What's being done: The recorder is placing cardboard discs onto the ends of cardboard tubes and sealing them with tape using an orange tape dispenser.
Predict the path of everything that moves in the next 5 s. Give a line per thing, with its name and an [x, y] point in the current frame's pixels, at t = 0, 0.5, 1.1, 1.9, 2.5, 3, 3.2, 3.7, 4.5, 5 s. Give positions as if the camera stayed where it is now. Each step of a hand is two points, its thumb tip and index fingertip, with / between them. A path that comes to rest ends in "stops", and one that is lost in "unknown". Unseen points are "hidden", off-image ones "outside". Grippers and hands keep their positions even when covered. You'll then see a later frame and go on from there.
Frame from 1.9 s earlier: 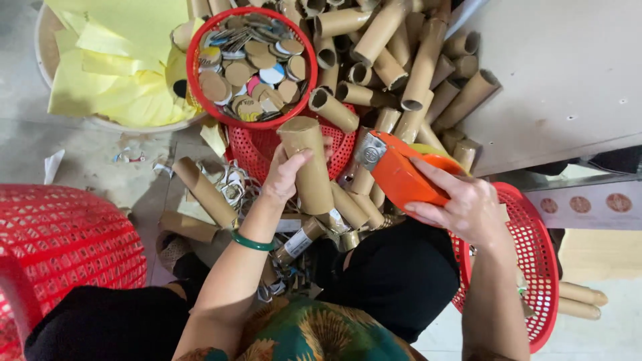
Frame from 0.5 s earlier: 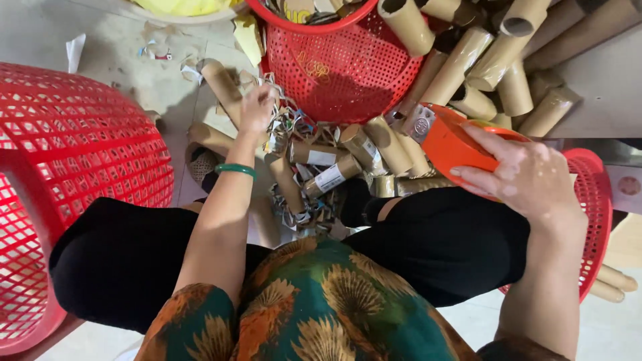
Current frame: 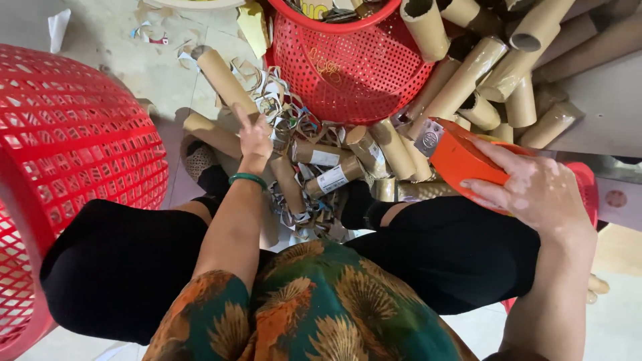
orange tape dispenser: [466, 162] [479, 157] [482, 159] [471, 144] [475, 140] [474, 143] [476, 147] [474, 150] stops
long cardboard tube: [226, 83] [357, 71] [416, 56] [393, 61] [393, 61] [393, 61] [393, 61] [393, 61] [379, 70] [381, 72]
blue and white cardboard disc: hidden hidden hidden hidden hidden [397, 36] [401, 45] [399, 51] [387, 53] [389, 57]
left hand: [263, 132]/[263, 111] [295, 32]/[297, 22] [390, 32]/[382, 22] [342, 0]/outside outside [385, 55]/[388, 42] [401, 83]/[399, 36] [395, 83]/[379, 24] [388, 81]/[378, 33] [392, 84]/[380, 34]
right hand: [469, 191]/[481, 146] [472, 186]/[491, 139] [472, 186]/[492, 137] [464, 180]/[481, 125] [466, 177]/[480, 124] [467, 181]/[483, 127] [468, 183]/[485, 128] [465, 185]/[482, 130] [462, 187]/[479, 132] [467, 189]/[484, 133]

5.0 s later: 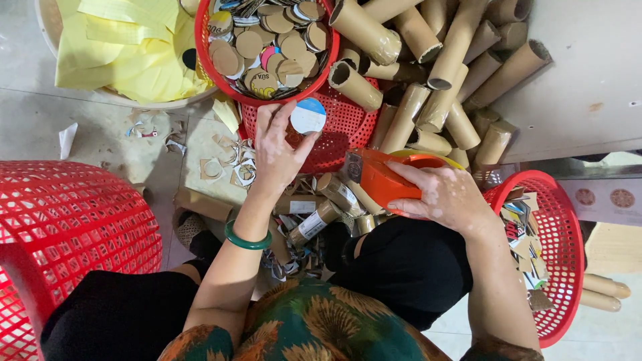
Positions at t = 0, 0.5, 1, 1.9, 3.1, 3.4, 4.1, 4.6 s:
orange tape dispenser: [388, 178] [369, 181] [416, 138] [377, 105] [364, 148] [419, 128] [376, 127] [388, 133]
long cardboard tube: [305, 127] [303, 121] [303, 121] [310, 104] [299, 109] [299, 109] [308, 111] [320, 97]
blue and white cardboard disc: [308, 115] [302, 107] [302, 107] [313, 92] [301, 95] [301, 95] [310, 103] [334, 72]
left hand: [314, 135]/[292, 102] [305, 144]/[314, 143] [233, 80]/[241, 86] [325, 103]/[300, 72] [305, 115]/[314, 112] [242, 67]/[248, 69] [338, 114]/[295, 77] [334, 121]/[303, 99]
right hand: [390, 210]/[393, 161] [396, 212]/[389, 160] [440, 154]/[430, 113] [359, 144]/[361, 102] [393, 166]/[379, 123] [447, 148]/[429, 106] [385, 136]/[381, 108] [404, 160]/[390, 145]

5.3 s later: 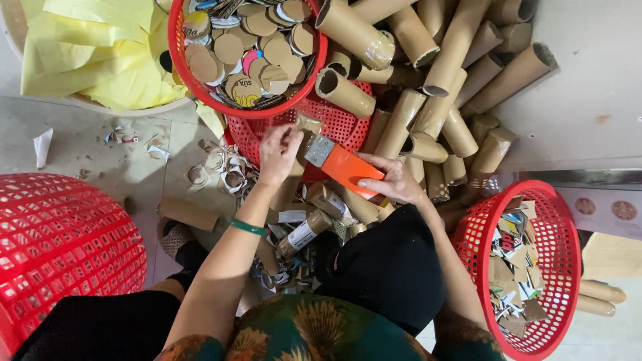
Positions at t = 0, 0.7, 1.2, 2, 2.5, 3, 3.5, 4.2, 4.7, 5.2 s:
orange tape dispenser: [348, 168] [362, 170] [353, 169] [346, 171] [345, 167] [342, 157] [338, 147] [382, 185] [414, 178] [409, 178]
long cardboard tube: [296, 160] [284, 162] [308, 157] [289, 142] [288, 143] [285, 146] [284, 139] [320, 190] [315, 159] [286, 154]
blue and white cardboard disc: hidden hidden hidden hidden hidden hidden hidden hidden [315, 135] [270, 125]
left hand: [301, 136]/[291, 127] [307, 162]/[311, 130] [313, 159]/[315, 131] [311, 131]/[307, 123] [305, 116]/[305, 116] [299, 116]/[293, 113] [295, 138]/[291, 114] [319, 156]/[341, 167] [327, 151]/[316, 109] [288, 137]/[262, 111]
right hand: [361, 183]/[359, 156] [375, 189]/[376, 164] [363, 189]/[367, 165] [356, 192]/[361, 167] [353, 185]/[359, 160] [351, 167]/[357, 153] [348, 161]/[354, 144] [393, 210]/[399, 173] [410, 209]/[430, 167] [405, 216]/[424, 170]

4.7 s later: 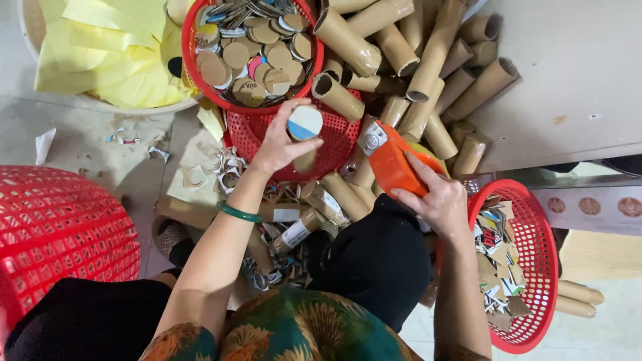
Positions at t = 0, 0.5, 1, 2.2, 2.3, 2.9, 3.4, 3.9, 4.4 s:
orange tape dispenser: [396, 162] [390, 158] [370, 160] [356, 167] [354, 167] [359, 168] [354, 167] [357, 166] [363, 168]
long cardboard tube: [305, 143] [278, 140] hidden hidden hidden hidden hidden hidden hidden
blue and white cardboard disc: [305, 122] [263, 113] hidden hidden hidden hidden hidden hidden hidden
brown cardboard tube: [185, 213] [185, 213] [185, 213] [214, 160] [234, 147] [287, 141] [266, 143] [267, 164] [287, 126]
left hand: [316, 139]/[306, 100] [279, 127]/[256, 102] unknown
right hand: [393, 192]/[411, 153] [388, 194]/[404, 150] [368, 192]/[382, 149] [364, 193]/[374, 159] [362, 194]/[372, 159] [363, 195]/[374, 155] [360, 196]/[369, 154] [363, 196]/[372, 155] [366, 193]/[378, 155]

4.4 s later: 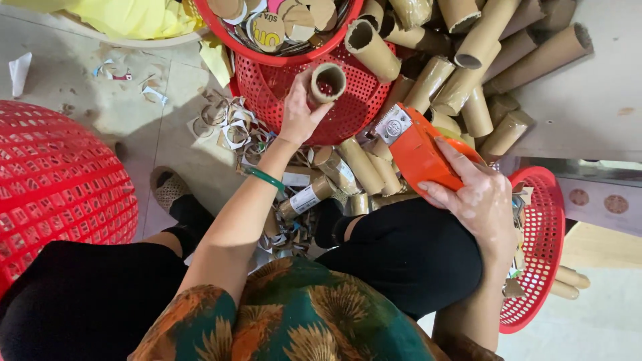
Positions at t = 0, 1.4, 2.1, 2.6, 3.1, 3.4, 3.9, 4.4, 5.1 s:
orange tape dispenser: [421, 152] [424, 150] [419, 151] [414, 149] [395, 147] [439, 139] [384, 115] [387, 109] [392, 138]
brown cardboard disc: hidden [272, 19] [332, 84] [333, 84] [333, 84] stops
left hand: [331, 103]/[313, 69] [269, 29]/[267, 17] [323, 71]/[322, 62] [327, 68]/[324, 56] [338, 101]/[346, 97] [277, 49]/[281, 52] [302, 79]/[295, 73] [348, 91]/[320, 63] [319, 99]/[318, 84]
right hand: [420, 183]/[442, 139] [420, 184]/[443, 137] [417, 185]/[439, 137] [413, 186]/[434, 136] [417, 182]/[420, 134] [459, 164]/[456, 123] [385, 134]/[392, 98] [384, 148]/[379, 124] [414, 159]/[411, 117]

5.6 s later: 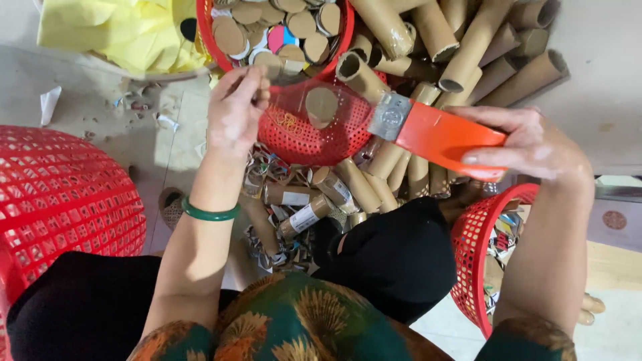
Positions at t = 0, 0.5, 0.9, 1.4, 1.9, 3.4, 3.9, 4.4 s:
orange tape dispenser: [438, 135] [378, 129] [379, 145] [384, 151] [383, 161] [430, 142] [426, 147] [435, 154]
brown cardboard tube: [321, 114] [321, 114] [334, 121] [328, 111] [319, 104] hidden hidden hidden
brown cardboard disc: [322, 103] [322, 103] [338, 112] [331, 101] [317, 73] hidden hidden hidden
brown cardboard tube: [264, 228] [264, 228] [264, 228] [264, 228] [264, 228] [264, 228] [264, 228] [258, 216]
left hand: [260, 76]/[267, 76] [299, 101]/[292, 97] [351, 112]/[341, 94] [351, 108]/[325, 83] [338, 133]/[315, 114] [266, 66]/[267, 59] [248, 161]/[243, 154] [254, 190]/[245, 182]
right hand: [462, 159]/[450, 111] [378, 144]/[382, 113] [380, 160]/[382, 129] [372, 172]/[379, 138] [378, 180]/[388, 146] [440, 171]/[460, 122] [434, 160]/[450, 129] [438, 163]/[453, 140]

